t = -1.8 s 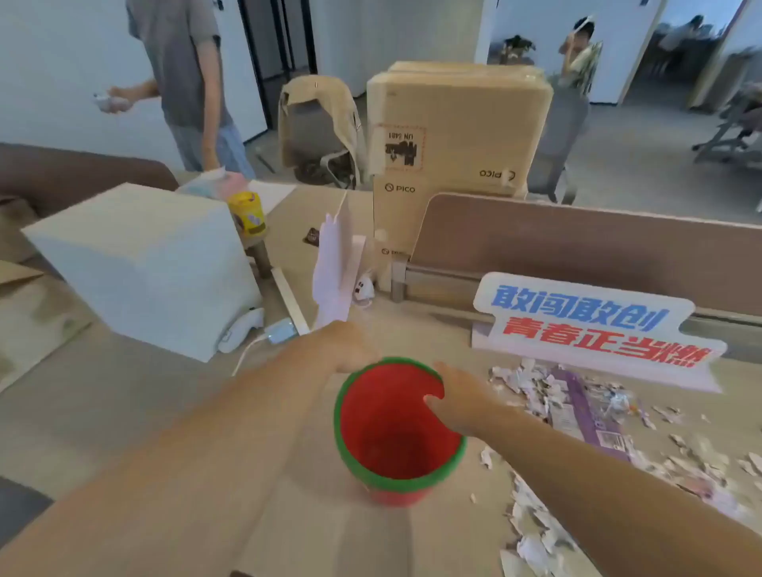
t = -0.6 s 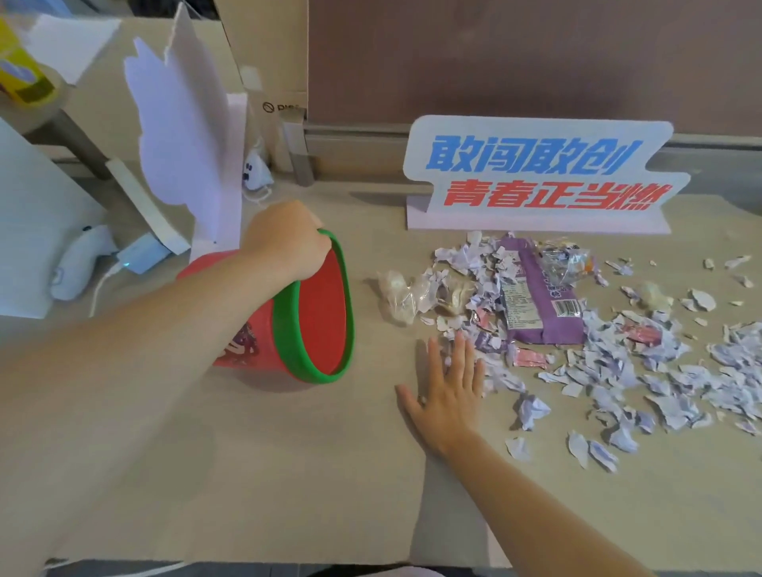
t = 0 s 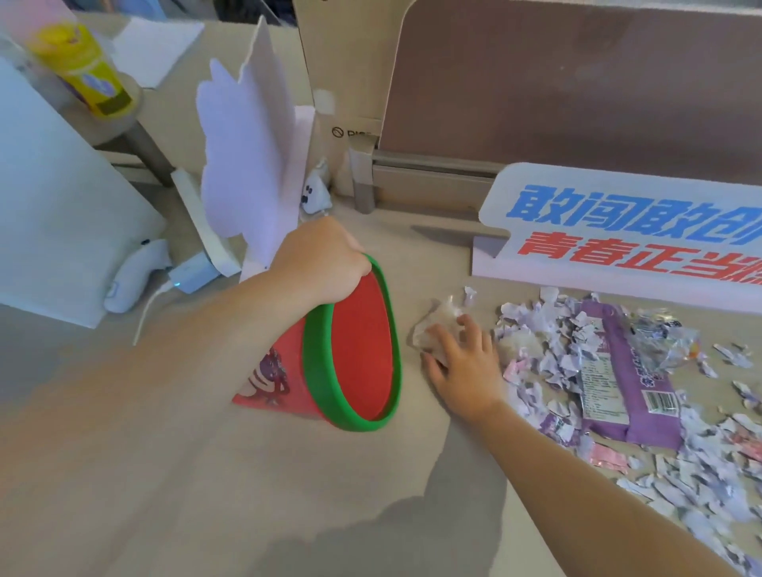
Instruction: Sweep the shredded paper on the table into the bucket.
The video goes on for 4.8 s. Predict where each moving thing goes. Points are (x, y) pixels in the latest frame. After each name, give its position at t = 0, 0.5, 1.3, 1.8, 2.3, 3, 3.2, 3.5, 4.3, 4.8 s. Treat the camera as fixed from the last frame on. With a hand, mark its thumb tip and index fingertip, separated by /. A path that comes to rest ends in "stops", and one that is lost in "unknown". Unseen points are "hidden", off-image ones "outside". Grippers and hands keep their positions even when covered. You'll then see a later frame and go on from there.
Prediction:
red bucket with green rim: (327, 355) (325, 367) (334, 369) (343, 377) (324, 427) (307, 456) (312, 450) (311, 439) (308, 423) (341, 408)
shredded white paper: (679, 464) (679, 464) (674, 460) (678, 462) (716, 529) (699, 486) (699, 486) (699, 486) (699, 486) (684, 465)
crumpled clear plastic wrapper: (438, 327) (391, 351) hidden hidden hidden hidden hidden hidden hidden hidden
crumpled clear wrapper with pink spot: (519, 349) (519, 349) (452, 410) (430, 444) (430, 444) (430, 444) (437, 441) (440, 452) hidden hidden
left hand: (361, 264)/(356, 265) (369, 282)/(370, 275) (378, 285)/(383, 277) (384, 290)/(385, 278) (369, 322)/(371, 325) (342, 350)/(337, 344) (349, 348)/(342, 336) (344, 336)/(334, 324) (351, 321)/(350, 310) (381, 311)/(373, 312)
right hand: (427, 357)/(434, 331) (398, 365)/(399, 348) (442, 368)/(475, 331) (481, 363)/(489, 381) (360, 331)/(346, 354) (455, 489)/(415, 433) (448, 464)/(437, 424) (478, 433)/(460, 416) (335, 394)/(344, 352) (443, 354)/(465, 319)

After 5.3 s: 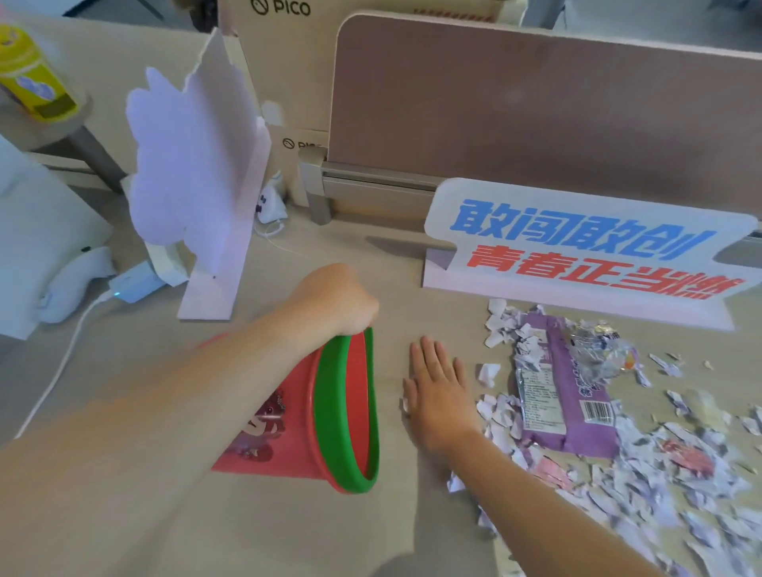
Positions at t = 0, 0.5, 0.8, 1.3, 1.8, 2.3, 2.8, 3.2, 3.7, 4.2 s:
red bucket with green rim: (310, 407) (333, 377) (327, 382) (304, 412) (297, 403) (303, 394) (284, 397) (282, 402) (291, 405) (293, 395)
shredded white paper: (625, 470) (554, 461) (614, 483) (650, 504) (599, 473) (615, 468) (620, 521) (625, 540) (637, 508) (615, 487)
left hand: (361, 315)/(349, 315) (379, 290)/(381, 281) (375, 295)/(377, 289) (362, 327)/(372, 335) (349, 313)/(352, 320) (348, 305)/(352, 309) (331, 303)/(339, 285) (330, 309)/(336, 288) (343, 316)/(350, 298) (340, 303)/(345, 298)
right hand: (410, 378)/(416, 341) (463, 330)/(476, 318) (406, 396)/(413, 361) (438, 483)/(482, 429) (398, 413)/(428, 365) (408, 403)/(421, 417) (298, 389)/(313, 401) (337, 386)/(343, 360) (400, 421)/(416, 392) (401, 381)/(413, 389)

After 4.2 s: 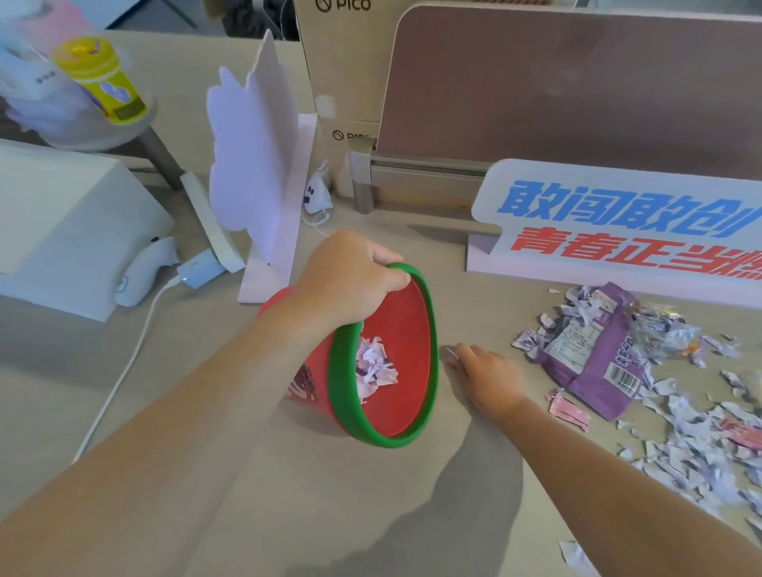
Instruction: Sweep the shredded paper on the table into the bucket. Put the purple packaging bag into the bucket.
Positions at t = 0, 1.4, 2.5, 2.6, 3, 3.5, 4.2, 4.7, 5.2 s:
red bucket with green rim: (363, 359) (347, 379) (480, 473) (484, 479) (509, 472) (549, 473) (536, 468) (527, 413) (518, 404)
purple packaging bag: (596, 352) (596, 352) (596, 352) (596, 352) (596, 352) (596, 352) (596, 352) (599, 353) (603, 380)
shredded white paper: (679, 446) (699, 472) outside outside outside outside outside outside outside
left hand: (405, 274)/(408, 270) (396, 292)/(407, 278) (588, 424)/(587, 400) (592, 426)/(592, 404) (597, 407)/(592, 382) (608, 388)/(603, 378) (594, 369)/(587, 356) (562, 318)/(557, 313) (551, 307)/(541, 292)
right hand: (452, 356)/(462, 365) (466, 378)/(466, 385) (609, 564)/(669, 537) (568, 547)/(639, 508) (619, 505)/(641, 463) (656, 449)/(648, 437) (522, 415)/(530, 422) (627, 369)/(632, 395) (662, 407)/(641, 386)

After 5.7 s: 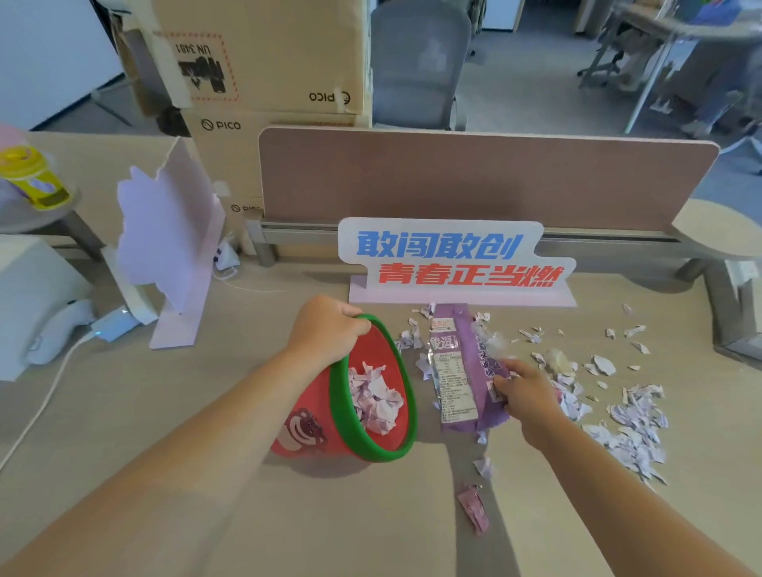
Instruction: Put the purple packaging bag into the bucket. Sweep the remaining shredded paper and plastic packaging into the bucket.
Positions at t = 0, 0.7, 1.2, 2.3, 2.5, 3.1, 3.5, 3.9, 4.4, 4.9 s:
red bucket with green rim: (348, 393) (343, 390) (355, 401) (338, 363) (332, 354) (327, 356) (331, 356) (324, 353) (326, 358) (324, 364)
purple packaging bag: (464, 369) (372, 399) (387, 413) (361, 367) (355, 360) (352, 361) (355, 361) (347, 358) (351, 362) (348, 369)
shredded white paper: (613, 422) (613, 422) (613, 422) (533, 376) (531, 372) (561, 393) (569, 404) (549, 390) (564, 405) (567, 402)
small pink wrapper: (473, 508) (473, 508) (473, 508) (473, 508) (473, 508) hidden hidden hidden (439, 451) (437, 405)
left hand: (369, 323)/(372, 317) (361, 318)/(366, 311) (386, 330)/(383, 322) (344, 293)/(336, 284) (338, 287)/(331, 279) (334, 288)/(329, 279) (339, 289)/(334, 280) (325, 286)/(318, 277) (333, 290)/(327, 278) (331, 298)/(326, 285)
right hand: (501, 384)/(486, 367) (399, 342)/(390, 328) (465, 468)/(475, 434) (405, 319)/(412, 303) (402, 327)/(407, 308) (388, 386)/(378, 357) (398, 387)/(420, 343) (379, 371)/(378, 362) (393, 419)/(397, 403) (416, 357)/(428, 379)

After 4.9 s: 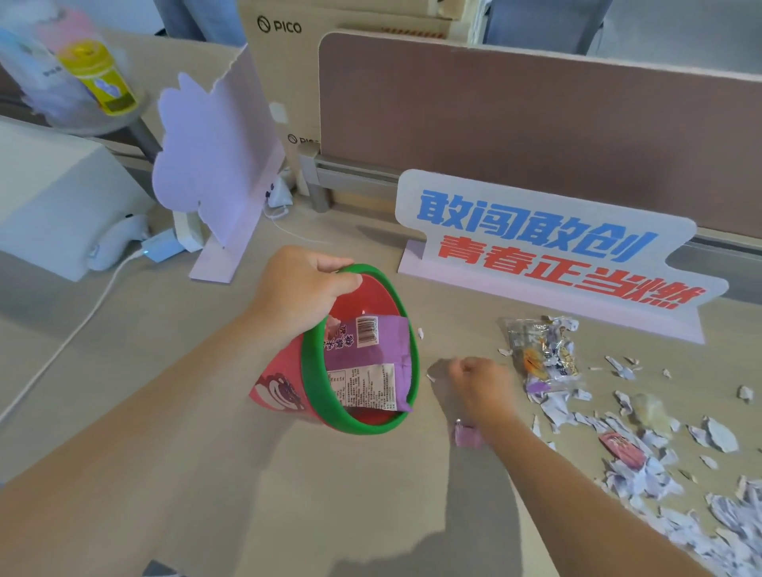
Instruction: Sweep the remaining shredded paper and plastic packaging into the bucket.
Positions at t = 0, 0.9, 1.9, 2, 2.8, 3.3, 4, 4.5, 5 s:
red bucket with green rim: (337, 355) (324, 352) (331, 345) (328, 344) (329, 351) (348, 353) (350, 345) (343, 346) (354, 376)
purple packaging bag: (368, 363) (353, 362) (358, 352) (356, 349) (355, 356) (385, 365) (384, 354) (373, 354) (403, 372)
shredded white paper: (655, 488) (664, 514) (631, 461) (623, 451) (619, 442) (686, 482) stops
clear and silver snack packet: (543, 353) (543, 353) (543, 353) (543, 353) (543, 353) (539, 336) (490, 365) (502, 331) hidden
left hand: (362, 275)/(360, 256) (344, 273)/(344, 255) (343, 267)/(341, 251) (337, 265)/(336, 251) (359, 271)/(358, 254) (393, 281)/(391, 263) (386, 270)/(379, 255) (369, 270)/(368, 252) (391, 296)/(394, 275)
right hand: (459, 361)/(466, 392) (452, 357)/(438, 352) (409, 354)/(432, 324) (402, 351)/(412, 322) (379, 271)/(366, 317) (488, 336)/(526, 309) (472, 363)/(473, 372) (495, 318)/(490, 330) (325, 348)/(334, 340)

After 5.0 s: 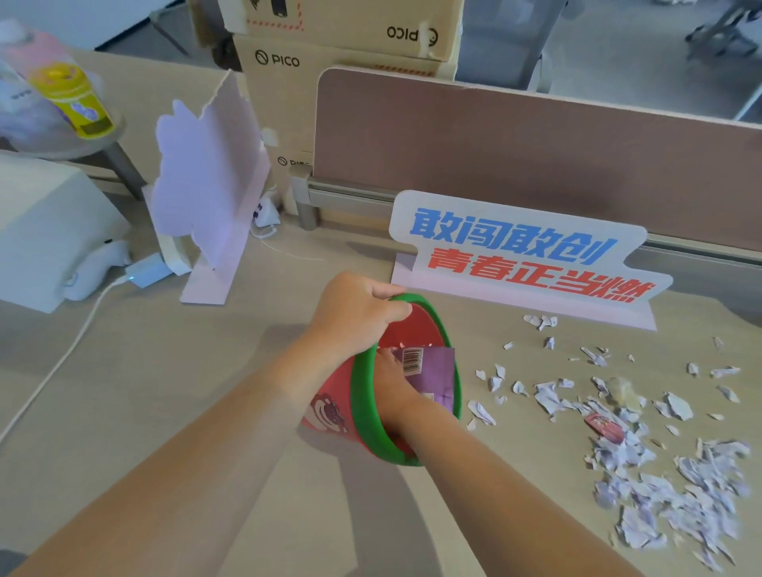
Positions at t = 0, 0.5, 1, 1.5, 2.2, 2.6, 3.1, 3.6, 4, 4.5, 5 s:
red bucket with green rim: (381, 383) (400, 371) (421, 366) (431, 369) (427, 389) (421, 407) (411, 399) (406, 395) (407, 405) (391, 413) (391, 412)
purple packaging bag: (426, 375) (438, 379) (454, 369) (468, 379) (465, 397) (457, 417) (450, 407) (441, 396) (442, 405) (438, 411) (435, 417)
shredded white paper: (661, 482) (661, 482) (644, 448) (650, 465) (676, 477) (549, 429) (535, 415) (506, 407) (504, 426) (425, 397) (438, 437)
pink-red candy wrapper: (604, 427) (604, 427) (604, 427) (604, 427) (590, 434) (524, 402) (525, 403) hidden hidden hidden hidden
yellowish plastic scrap: (625, 394) (625, 394) (625, 394) (623, 398) (619, 405) (596, 386) stops
left hand: (411, 307)/(410, 287) (434, 297)/(433, 283) (446, 292)/(436, 278) (471, 303)/(461, 293) (468, 321)/(464, 312) (470, 340)/(466, 327) (450, 329)/(453, 321) (435, 321)/(424, 302) (429, 326)/(419, 305) (419, 333)/(414, 310) (416, 333)/(409, 310)
right hand: (346, 360)/(348, 352) (554, 371)/(547, 365) (520, 337)/(524, 319) (612, 350)/(600, 355) (636, 435)/(633, 416) (572, 405)/(567, 386) (505, 424)/(556, 388) (488, 406)/(488, 395) (493, 432)/(494, 408) (395, 356)/(399, 352) (440, 362)/(424, 355)

